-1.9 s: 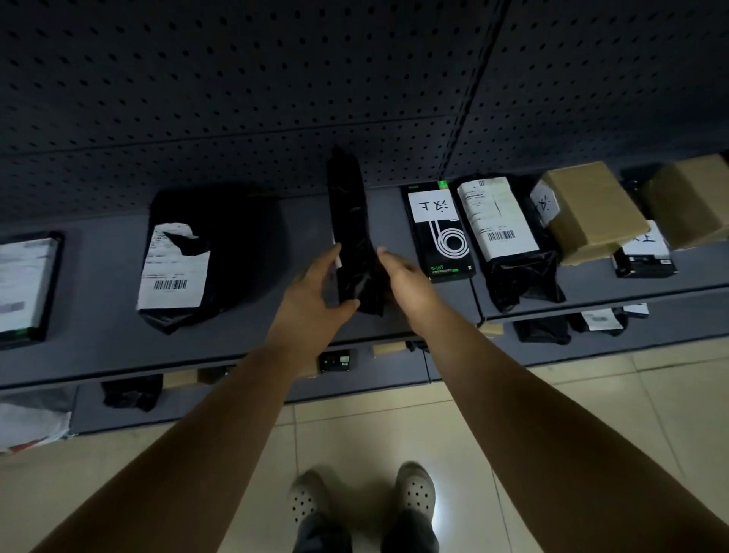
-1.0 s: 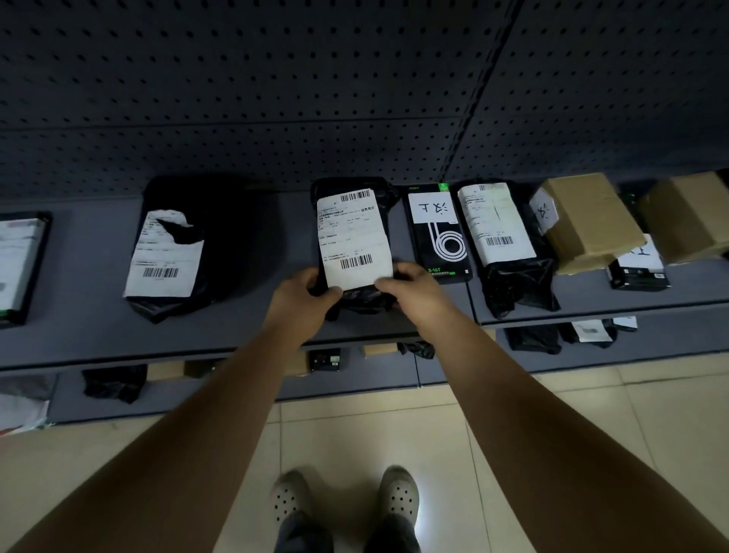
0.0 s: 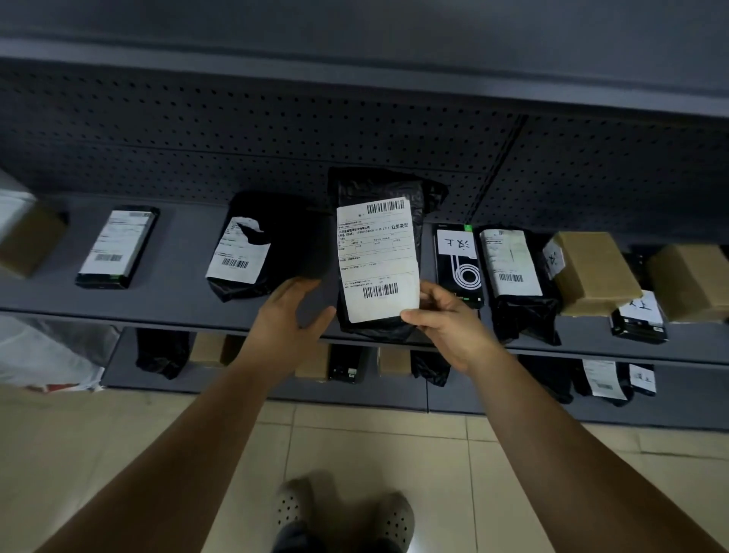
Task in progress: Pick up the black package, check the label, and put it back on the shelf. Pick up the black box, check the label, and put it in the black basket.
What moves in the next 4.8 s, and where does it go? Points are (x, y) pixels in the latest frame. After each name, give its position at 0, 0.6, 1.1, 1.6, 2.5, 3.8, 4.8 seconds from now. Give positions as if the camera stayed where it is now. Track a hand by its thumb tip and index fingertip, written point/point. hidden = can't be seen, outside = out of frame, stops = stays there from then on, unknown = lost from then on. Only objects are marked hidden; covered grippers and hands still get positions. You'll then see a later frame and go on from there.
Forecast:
black plastic package with wide white label: (378, 254) (352, 249) (363, 253) stops
left hand: (329, 308)/(318, 277) (310, 295)/(305, 271) (349, 285)/(348, 263) (443, 308)/(433, 281) (439, 310)/(436, 290) (428, 270)/(426, 258) unknown
right hand: (404, 322)/(401, 287) (375, 303)/(380, 279) (397, 283)/(411, 277) (475, 302)/(472, 282) (468, 301)/(465, 298) (471, 291)/(460, 294) unknown

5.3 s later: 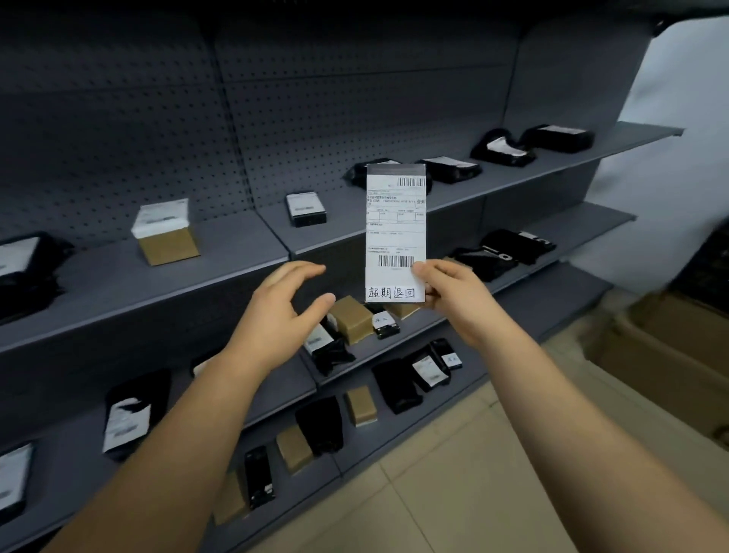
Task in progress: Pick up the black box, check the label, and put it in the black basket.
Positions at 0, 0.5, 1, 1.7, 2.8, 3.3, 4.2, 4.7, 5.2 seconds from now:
flat black box with white cable picture: (395, 234) (634, 187) outside outside outside outside hidden hidden hidden
left hand: (330, 293)/(329, 266) (575, 220)/(577, 202) (727, 195)/outside outside outside outside outside (660, 246)/(634, 239) (495, 320)/(472, 316)
right hand: (414, 266)/(406, 282) (644, 221)/(630, 229) outside outside outside outside outside (658, 230)/(633, 223) (501, 294)/(479, 288)

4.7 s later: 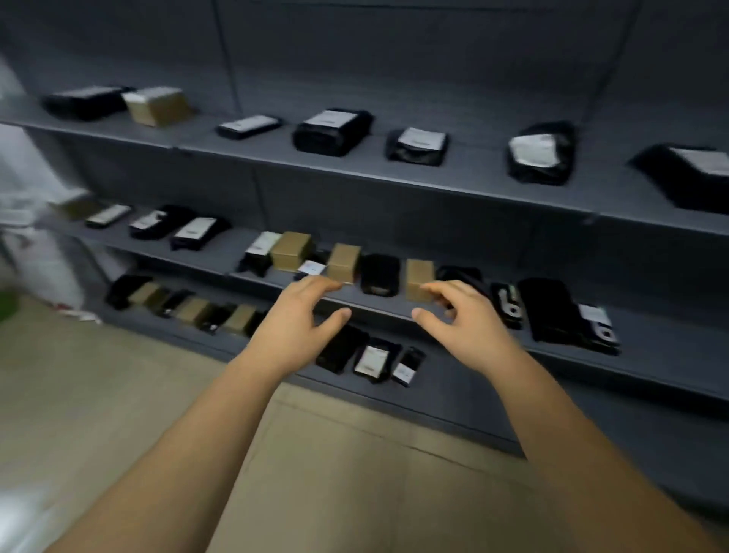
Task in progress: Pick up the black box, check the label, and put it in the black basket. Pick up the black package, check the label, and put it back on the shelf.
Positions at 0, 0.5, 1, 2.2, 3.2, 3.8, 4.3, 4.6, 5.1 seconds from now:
black plastic package with green-streaked label: (260, 251) (260, 251) (260, 251) (254, 232) (245, 218) (241, 222) (246, 217) (249, 219) (252, 230)
left hand: (348, 309)/(343, 284) (187, 259)/(187, 247) (215, 233)/(216, 228) (240, 244)/(243, 241) (233, 235)/(236, 224) (232, 228)/(234, 224) (233, 234)/(239, 219) (234, 229)/(238, 223) (230, 232)/(233, 229)
right hand: (414, 308)/(417, 285) (236, 255)/(246, 245) (244, 235)/(253, 233) (257, 247)/(265, 242) (240, 222)/(252, 225) (252, 229)/(254, 229) (239, 222)/(249, 222) (247, 229)/(251, 226) (256, 238)/(259, 236)

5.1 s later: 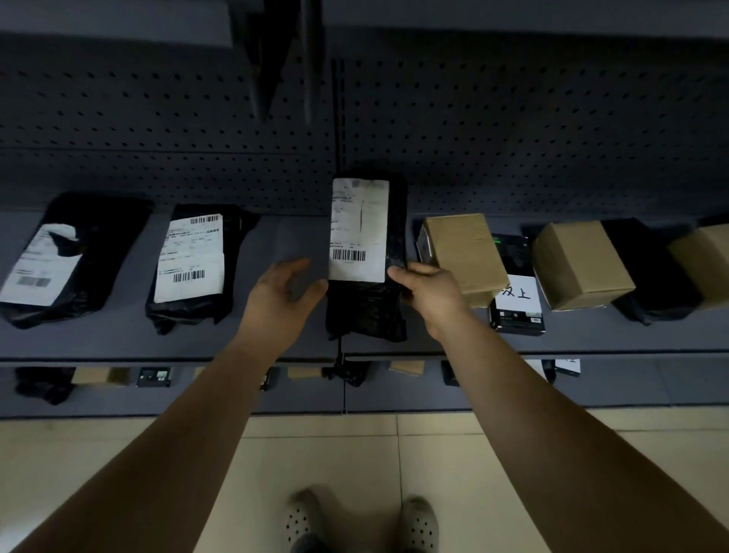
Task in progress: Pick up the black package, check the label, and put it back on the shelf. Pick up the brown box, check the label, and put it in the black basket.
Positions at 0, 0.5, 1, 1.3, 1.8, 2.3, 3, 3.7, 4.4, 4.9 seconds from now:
black plastic package with green-streaked label: (367, 251) (357, 267) stops
brown cardboard box with white labels: (462, 257) (462, 257) (469, 258) (459, 259) (457, 258) (471, 249) (482, 242) (481, 277) (533, 272) hidden
left hand: (321, 279)/(309, 258) (351, 287)/(347, 263) (466, 298)/(443, 269) (458, 299)/(455, 257) (466, 300)/(456, 263) (448, 279)/(429, 236) (458, 248)/(418, 210) (462, 287)/(434, 271) (472, 330)/(447, 279) unknown
right hand: (386, 269)/(390, 262) (395, 264)/(409, 252) (503, 278)/(493, 256) (492, 269)/(477, 292) (495, 280)/(480, 262) (483, 277)/(490, 265) (506, 266)/(518, 260) (503, 273)/(508, 241) (577, 337)/(533, 305) unknown

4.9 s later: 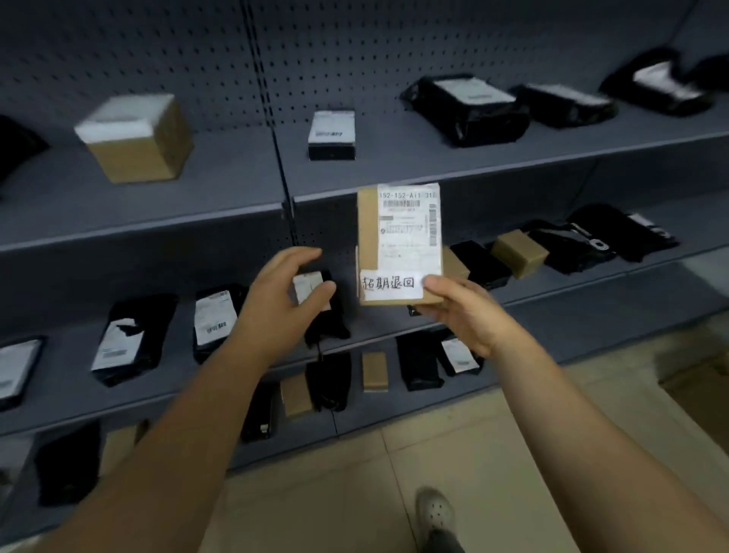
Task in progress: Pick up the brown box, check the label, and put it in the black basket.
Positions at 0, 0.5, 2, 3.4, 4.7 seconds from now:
brown cardboard box with white labels: (400, 244) (449, 55) outside outside outside
left hand: (330, 283)/(324, 252) (318, 146)/(315, 89) outside outside outside
right hand: (420, 284)/(408, 277) (480, 130)/(450, 131) outside outside outside

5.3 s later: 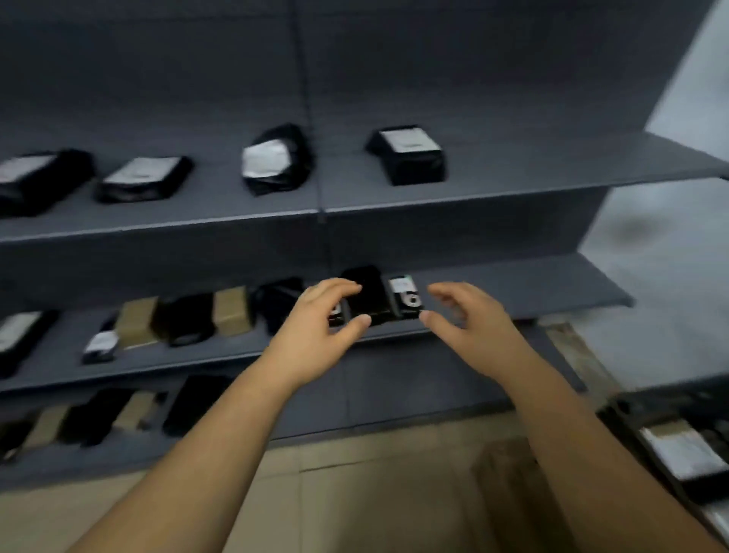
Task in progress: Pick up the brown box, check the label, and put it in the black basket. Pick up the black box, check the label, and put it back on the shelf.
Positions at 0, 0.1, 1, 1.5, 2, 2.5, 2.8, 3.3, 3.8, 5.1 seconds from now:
slim black box with green corner: (102, 341) (102, 341) (102, 341) (102, 341) (95, 330) (91, 325) (96, 330) (82, 316) (51, 309) (80, 328)
left hand: (367, 315)/(362, 287) (282, 326)/(279, 296) outside (52, 354)/(54, 345) (75, 357)/(83, 344) (80, 355)/(86, 348) (76, 352)/(82, 344) (58, 347)/(65, 336) (8, 346)/(13, 334) (41, 340)/(49, 334)
right hand: (423, 314)/(424, 290) (340, 316)/(343, 293) (36, 357)/(58, 345) (83, 344)/(103, 338) (99, 348)/(108, 338) (78, 336)/(89, 337) (105, 345)/(113, 345) (80, 344)/(87, 336) (54, 339)/(57, 328) (82, 340)/(93, 344)

